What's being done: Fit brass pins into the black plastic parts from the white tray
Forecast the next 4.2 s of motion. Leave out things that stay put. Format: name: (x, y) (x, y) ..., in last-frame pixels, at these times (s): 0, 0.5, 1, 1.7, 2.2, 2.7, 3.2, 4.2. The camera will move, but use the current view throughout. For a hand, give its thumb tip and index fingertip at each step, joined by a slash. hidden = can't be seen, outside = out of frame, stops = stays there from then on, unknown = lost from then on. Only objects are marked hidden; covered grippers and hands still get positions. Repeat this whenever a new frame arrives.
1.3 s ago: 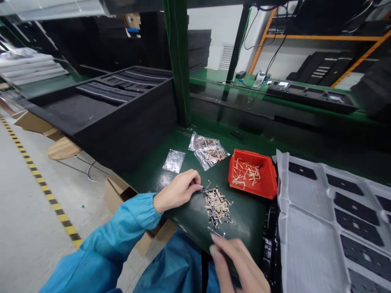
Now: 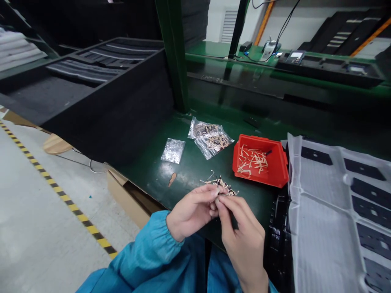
black plastic plate: (316, 155) (316, 155) (316, 155) (316, 155) (326, 155) (362, 152) (292, 239) (290, 270)
small brass pin: (218, 195) (220, 198) (218, 199) (219, 191) (239, 206) (268, 229) (318, 268) hidden
left hand: (223, 193)/(222, 193) (225, 195)/(221, 196) (209, 194)/(215, 190) (213, 184)/(214, 189) (351, 143)/(342, 134) (377, 159)/(369, 154) (316, 265)/(323, 256) (287, 268)/outside
right hand: (222, 205)/(214, 201) (223, 206)/(216, 206) (225, 207)/(218, 207) (223, 197)/(224, 187) unknown

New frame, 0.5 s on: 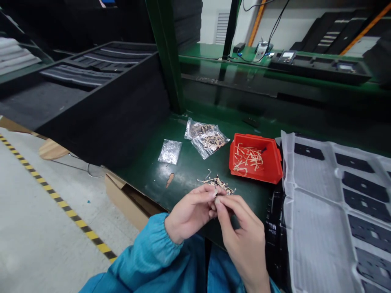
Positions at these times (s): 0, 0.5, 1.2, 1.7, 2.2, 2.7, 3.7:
black plastic plate: (309, 151) (309, 151) (309, 151) (318, 150) (349, 146) (286, 233) (284, 263)
small brass pin: (216, 196) (215, 197) (215, 189) (234, 203) (262, 224) (308, 258) hidden
left hand: (221, 193)/(218, 194) (206, 193)/(211, 188) (209, 183)/(211, 188) (340, 139)/(331, 130) (362, 153)/(356, 148) (306, 255)/(313, 247) (279, 259)/(308, 290)
right hand: (220, 204)/(213, 204) (221, 205)/(215, 205) (219, 195)/(220, 185) unknown

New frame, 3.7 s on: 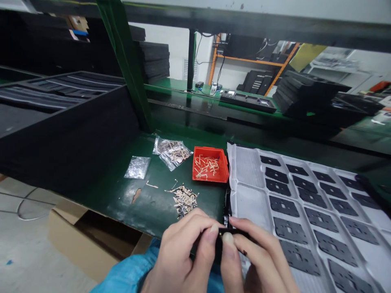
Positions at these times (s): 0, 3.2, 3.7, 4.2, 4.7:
black plastic plate: (224, 238) (220, 128) hidden hidden hidden
left hand: (210, 227)/(226, 242) (227, 118)/(222, 119) (171, 163)/(171, 158) (174, 214)/(187, 213) (190, 237)/(197, 232)
right hand: (230, 236)/(223, 242) (272, 264)/(280, 242) unknown

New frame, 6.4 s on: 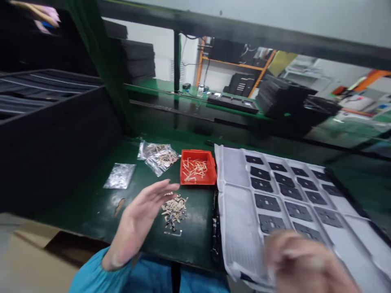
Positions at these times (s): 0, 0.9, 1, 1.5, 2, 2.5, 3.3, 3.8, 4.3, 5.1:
black plastic plate: (262, 185) (212, 230) (208, 228) (201, 229) (201, 231) (198, 235) (194, 237) (196, 240) (206, 254) (207, 259)
left hand: (127, 253)/(167, 182) (209, 236)/(210, 215) (200, 223)/(205, 219) (195, 224)/(203, 223) (194, 227)/(205, 222) (187, 219)/(196, 232) (184, 217)/(185, 237) (184, 227)/(189, 240) (185, 255)/(196, 259) (186, 262)/(195, 273)
right hand: (307, 229)/(293, 229) (213, 230)/(220, 218) (211, 228)/(216, 217) (203, 225)/(205, 229) (202, 224)/(204, 230) (199, 227)/(199, 230) (195, 224)/(205, 211) (206, 237)/(200, 228) (215, 250)/(216, 249) (219, 258)/(208, 269)

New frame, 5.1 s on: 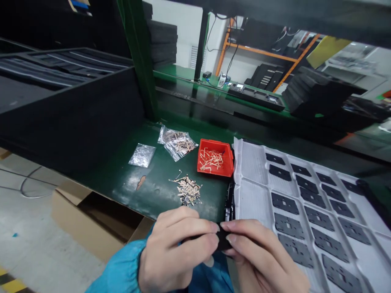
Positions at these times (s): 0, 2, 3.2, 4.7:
small brass pin: hidden hidden (172, 175) (189, 202)
left hand: (208, 235)/(219, 246) (179, 171)/(180, 165) (176, 173)/(174, 172) (189, 198)/(192, 202)

